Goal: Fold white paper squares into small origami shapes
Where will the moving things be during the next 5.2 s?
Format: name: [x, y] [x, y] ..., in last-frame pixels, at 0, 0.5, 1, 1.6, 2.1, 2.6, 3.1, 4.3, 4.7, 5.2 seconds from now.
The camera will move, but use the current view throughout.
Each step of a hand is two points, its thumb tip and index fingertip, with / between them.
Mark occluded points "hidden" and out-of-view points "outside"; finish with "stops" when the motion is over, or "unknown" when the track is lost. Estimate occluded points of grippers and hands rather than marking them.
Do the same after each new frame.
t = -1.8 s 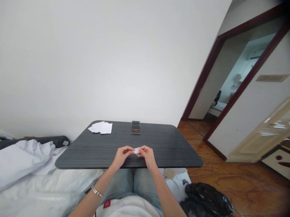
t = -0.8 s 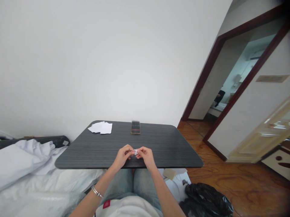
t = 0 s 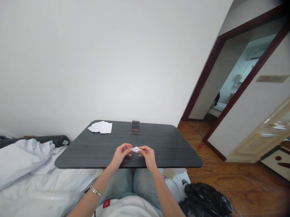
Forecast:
small white origami boat: [136, 149] [136, 150] [135, 150] [135, 149] [135, 150] [135, 150] [135, 149] [151, 142] [166, 137] [169, 139]
left hand: [132, 149]/[132, 147] [133, 150]/[133, 150] [133, 151]/[134, 152] [132, 149]/[133, 147] [131, 149]/[131, 149] [131, 149]/[132, 149] [131, 149]/[131, 148] [126, 144]/[130, 145] stops
right hand: [140, 150]/[138, 148] [139, 150]/[138, 150] [139, 151]/[137, 151] [139, 150]/[138, 148] [138, 152]/[137, 149] [142, 149]/[139, 149] [141, 149]/[140, 148] [157, 143]/[155, 143] [172, 138]/[170, 138] [176, 139]/[172, 139]

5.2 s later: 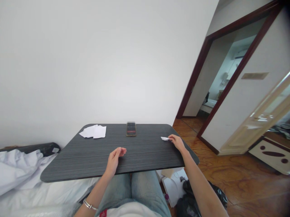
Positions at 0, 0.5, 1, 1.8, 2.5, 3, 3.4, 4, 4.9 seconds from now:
small white origami boat: [165, 139] [165, 138] [165, 137] [165, 131] [165, 126] stops
right hand: [172, 139]/[168, 138] [161, 147]/[162, 142] [156, 143]/[163, 138] unknown

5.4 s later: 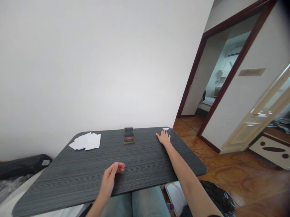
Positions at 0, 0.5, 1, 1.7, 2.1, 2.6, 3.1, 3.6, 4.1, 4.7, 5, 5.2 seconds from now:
white paper sheet: [93, 142] [93, 142] [93, 142] [93, 142] [93, 142] [93, 142] [92, 142] [91, 142] [85, 139] [108, 147] [107, 147] [108, 149]
left hand: [118, 164]/[124, 165] [118, 164]/[124, 165] [118, 164]/[124, 166] [125, 167]/[128, 161] [131, 172]/[133, 161] [111, 164]/[106, 153] [100, 146]/[98, 143] [95, 147]/[96, 147] [87, 145]/[86, 146] [110, 158]/[113, 150] [112, 157]/[112, 146] [113, 160]/[113, 149]

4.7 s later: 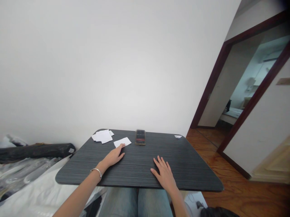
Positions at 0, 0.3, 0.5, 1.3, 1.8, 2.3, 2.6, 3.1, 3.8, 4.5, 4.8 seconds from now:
white paper sheet: [122, 143] [122, 144] [122, 145] [137, 167] [140, 167] [141, 167] [141, 168] [141, 167] [141, 165] [142, 167] [143, 167]
left hand: [124, 153]/[126, 147] [125, 153]/[125, 144] [125, 155]/[126, 146] [138, 180]/[142, 163] [137, 174]/[143, 165] [137, 179]/[141, 164] [135, 190]/[141, 165] [138, 184]/[141, 164] [133, 168]/[141, 166] [131, 165]/[137, 157] [135, 162]/[137, 159]

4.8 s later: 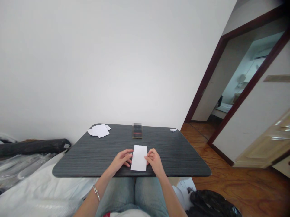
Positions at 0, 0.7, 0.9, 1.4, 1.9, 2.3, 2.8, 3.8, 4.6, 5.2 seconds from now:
left hand: [132, 154]/[134, 151] [135, 156]/[134, 160] [135, 156]/[133, 161] [134, 156]/[135, 157] [133, 157]/[135, 157] [133, 155]/[136, 154] [137, 161]/[137, 159] [134, 157]/[134, 155] [136, 159]/[136, 153] [137, 162]/[136, 151]
right hand: [145, 156]/[149, 155] [143, 158]/[145, 161] [143, 158]/[145, 161] [144, 157]/[144, 158] [146, 158]/[145, 158] [146, 158]/[146, 159] [145, 158]/[144, 161] stops

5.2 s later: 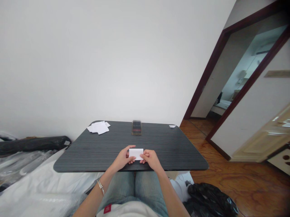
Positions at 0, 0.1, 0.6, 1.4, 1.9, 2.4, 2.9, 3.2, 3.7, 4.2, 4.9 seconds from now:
left hand: [136, 158]/[136, 147] [136, 157]/[136, 147] [133, 150]/[132, 154] [133, 151]/[131, 156] [136, 155]/[132, 158] [136, 155]/[132, 159] [136, 156]/[132, 159] [135, 155]/[132, 157] [132, 150]/[132, 152] [134, 151]/[132, 156] [136, 155]/[134, 157]

